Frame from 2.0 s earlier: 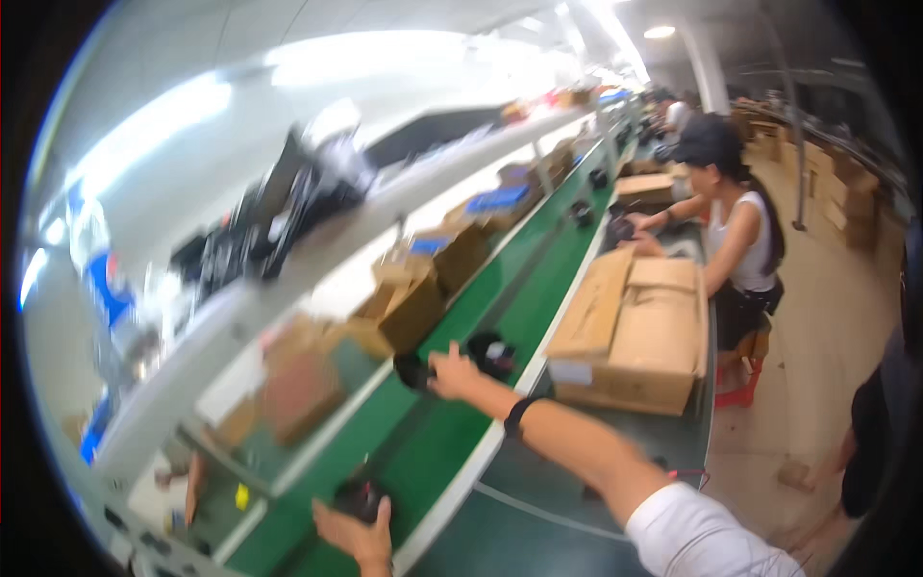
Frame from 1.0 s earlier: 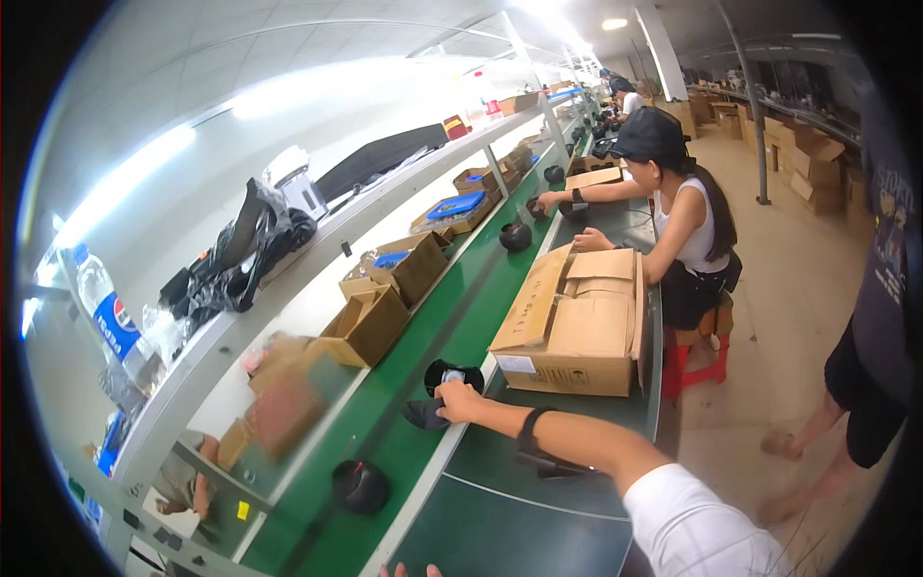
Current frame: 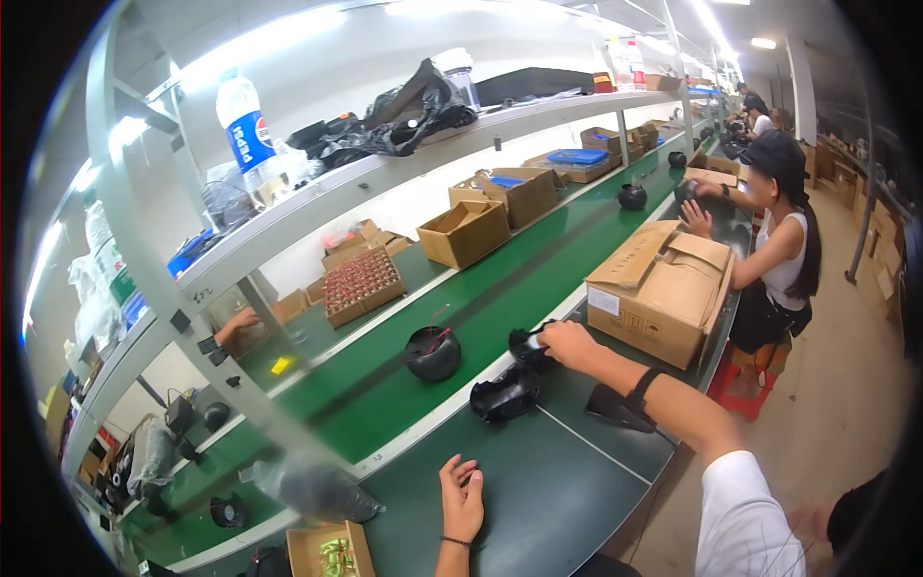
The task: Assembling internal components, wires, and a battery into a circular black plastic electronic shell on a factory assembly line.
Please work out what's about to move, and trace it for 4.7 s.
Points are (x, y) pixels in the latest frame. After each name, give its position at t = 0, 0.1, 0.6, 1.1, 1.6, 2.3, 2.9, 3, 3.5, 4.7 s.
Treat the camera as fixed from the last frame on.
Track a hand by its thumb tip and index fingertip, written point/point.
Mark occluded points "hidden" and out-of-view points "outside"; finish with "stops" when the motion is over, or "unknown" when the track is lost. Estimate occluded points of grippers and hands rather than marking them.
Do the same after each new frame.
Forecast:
black half shell with speaker: (534, 346) (539, 335) (395, 569) outside outside outside outside outside (398, 559) (428, 543)
green battery with red wire: hidden hidden hidden hidden (292, 524) (299, 500) (308, 475) (334, 490) (454, 546) outside
left hand: (478, 475)/(457, 458) (473, 479)/(451, 462) (500, 557)/(422, 522) (490, 571)/(434, 542) (493, 571)/(435, 542) (493, 574)/(432, 545) (492, 572)/(433, 544) (495, 574)/(435, 545) (491, 569)/(426, 536) outside/(435, 549)
right hand: (551, 353)/(549, 347) (555, 350)/(554, 344) (497, 545)/(488, 540) (331, 537)/(322, 534) (296, 531)/(284, 520) (317, 512)/(302, 508) (317, 493)/(305, 478) (334, 496)/(326, 480) (461, 543)/(450, 531) outside/(466, 576)

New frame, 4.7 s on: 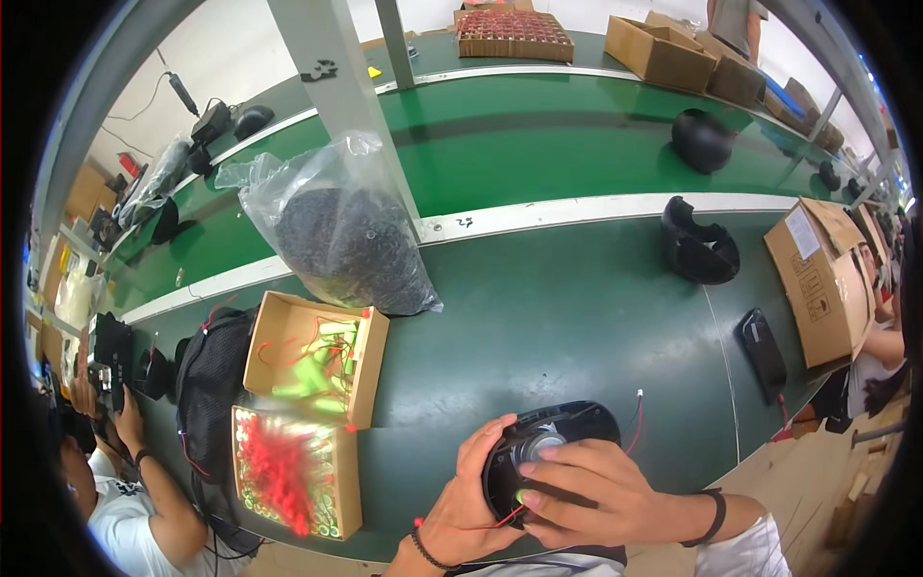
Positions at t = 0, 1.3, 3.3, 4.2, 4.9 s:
black half shell with speaker: (545, 456) (516, 462) (508, 459) (524, 434) (520, 414)
green battery with red wire: (525, 498) (499, 485) (488, 476) (504, 443) (504, 431)
left hand: (542, 512)/(494, 425) (492, 505)/(482, 493) (499, 501)/(496, 502) (510, 468)/(493, 482) (499, 413)/(463, 332)
right hand: (529, 520)/(526, 498) (542, 464)/(532, 411) (548, 463)/(546, 408) (524, 483)/(548, 399) (557, 427)/(584, 357)

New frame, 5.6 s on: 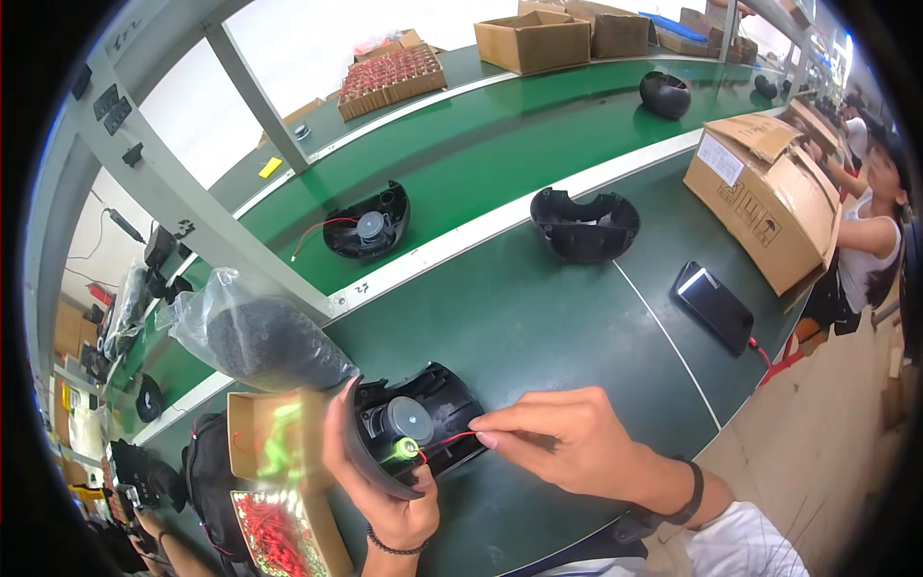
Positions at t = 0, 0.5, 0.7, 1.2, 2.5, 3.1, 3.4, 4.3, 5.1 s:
empty black half shell: (586, 226) (586, 226) (586, 226) (586, 226) (579, 382) (563, 400) (563, 400) (565, 395) (571, 398)
black half shell with speaker: (411, 426) (417, 423) (414, 426) (385, 407) (490, 410) (503, 410) (508, 407) stops
green battery with red wire: (402, 450) (427, 451) (423, 462) (328, 408) (486, 366) hidden hidden hidden hidden
left hand: (429, 461)/(331, 399) (463, 453)/(333, 415) (458, 463)/(328, 422) (337, 435)/(342, 397) (463, 378)/(454, 358) (507, 378)/(509, 344) (511, 378)/(519, 337) (511, 386)/(519, 342) (515, 387)/(528, 343)
right hand: (489, 441)/(476, 422) (487, 440)/(492, 433) (479, 440)/(484, 443) (444, 487)/(437, 476) (576, 359)/(570, 296) (559, 367)/(533, 335) (570, 375)/(540, 341) (586, 378)/(546, 345) (587, 380)/(556, 344)

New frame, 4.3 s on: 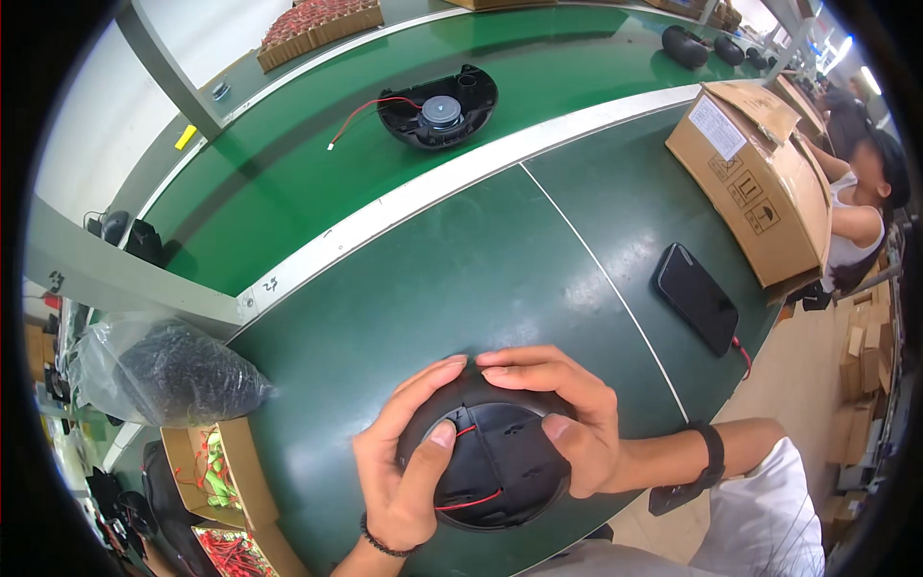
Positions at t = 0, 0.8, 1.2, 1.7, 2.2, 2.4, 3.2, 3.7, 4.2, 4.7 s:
empty black half shell: (519, 447) (529, 455) (526, 448) (531, 482) (548, 541) outside (606, 523) (610, 570) (467, 380) (400, 120)
black half shell with speaker: (450, 453) (454, 459) (455, 455) (459, 489) (474, 532) outside (547, 548) outside (421, 387) (385, 119)
left hand: (450, 431)/(458, 369) (456, 433)/(469, 373) (457, 433)/(472, 372) (450, 418)/(472, 357) (436, 452)/(444, 385) (449, 465)/(414, 397) (464, 456)/(482, 377) (524, 576)/(472, 396) (388, 461)/(360, 348) (413, 426)/(399, 364)
right hand: (547, 424)/(493, 375) (548, 427)/(507, 374) (550, 435)/(510, 379) (521, 413)/(499, 370) (508, 435)/(482, 401) (493, 550)/(449, 493) (621, 400)/(580, 362) (625, 467)/(579, 386) (457, 432)/(452, 191) (361, 125)/(400, 54)

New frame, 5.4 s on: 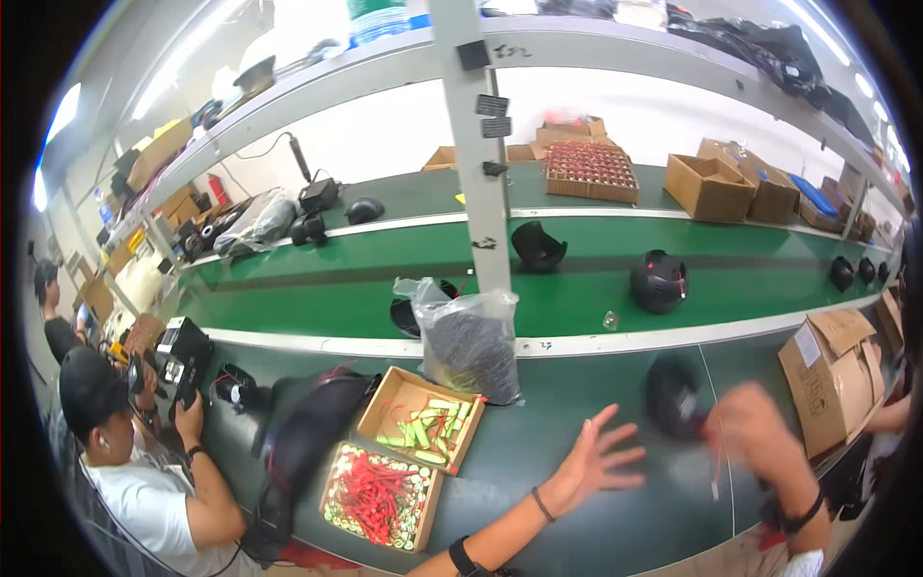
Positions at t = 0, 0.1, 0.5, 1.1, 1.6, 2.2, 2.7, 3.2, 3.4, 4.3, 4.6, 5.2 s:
black half shell with speaker: (676, 400) (624, 487) (611, 484) (600, 478) (624, 456) (639, 430) (674, 435) (589, 442) (610, 382) (735, 297) stops
empty black half shell: hidden hidden hidden hidden hidden hidden (834, 448) (834, 448) (834, 448) (734, 464) (277, 492) hidden
green battery with red wire: hidden hidden hidden (458, 371) (612, 471) (598, 489) (559, 461) (528, 437) (562, 365) hidden hidden hidden
left hand: (596, 424)/(622, 414) (593, 436)/(633, 430) (590, 451)/(608, 433) (594, 465)/(602, 428) (586, 493)/(581, 428) (589, 515)/(578, 432) (584, 512)/(571, 432) (553, 375)/(571, 357) (566, 346)/(577, 341) (694, 450)/(701, 412) (270, 481)/(268, 449) (342, 450)/(321, 443)
right hand: (712, 448)/(716, 433) (686, 503)/(675, 493) (462, 411)/(458, 401) (462, 386)/(466, 357) (618, 483)/(615, 454) (608, 500)/(613, 487) (591, 514)/(590, 495) (647, 488)/(668, 454) (719, 496)/(747, 468) (722, 511)/(736, 501) (688, 497)/(710, 462) (657, 505)/(668, 481)

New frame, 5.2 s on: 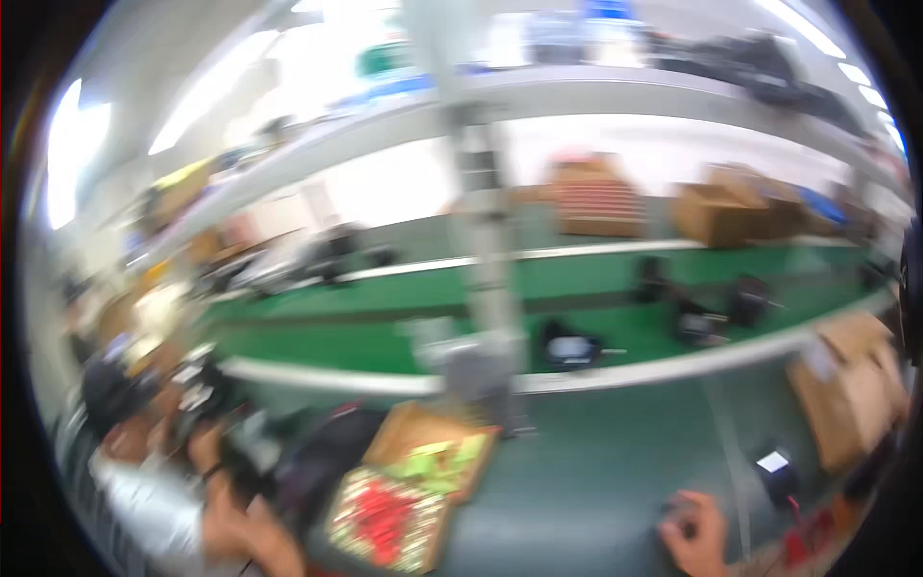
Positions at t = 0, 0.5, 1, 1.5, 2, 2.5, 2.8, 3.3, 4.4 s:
black half shell with speaker: (571, 346) (571, 346) (592, 350) (598, 481) (598, 483) (600, 497) (598, 517) (593, 506) (606, 494)
green battery with red wire: hidden hidden hidden hidden hidden hidden hidden (417, 385) (601, 512)
left hand: (353, 481)/(333, 475) (604, 521)/(612, 510) (599, 482)/(606, 468) (569, 469)/(571, 446) (581, 549)/(550, 469) (600, 523)/(581, 461) (607, 532)/(603, 486) (602, 529)/(583, 469) (589, 546)/(584, 469)
right hand: (662, 530)/(672, 506) (656, 487)/(677, 437) (607, 364)/(621, 332) (586, 566)/(612, 512) (627, 502)/(648, 462) (474, 452)/(465, 444) (427, 454)/(426, 438) (409, 396)/(414, 378) (602, 520)/(609, 505)

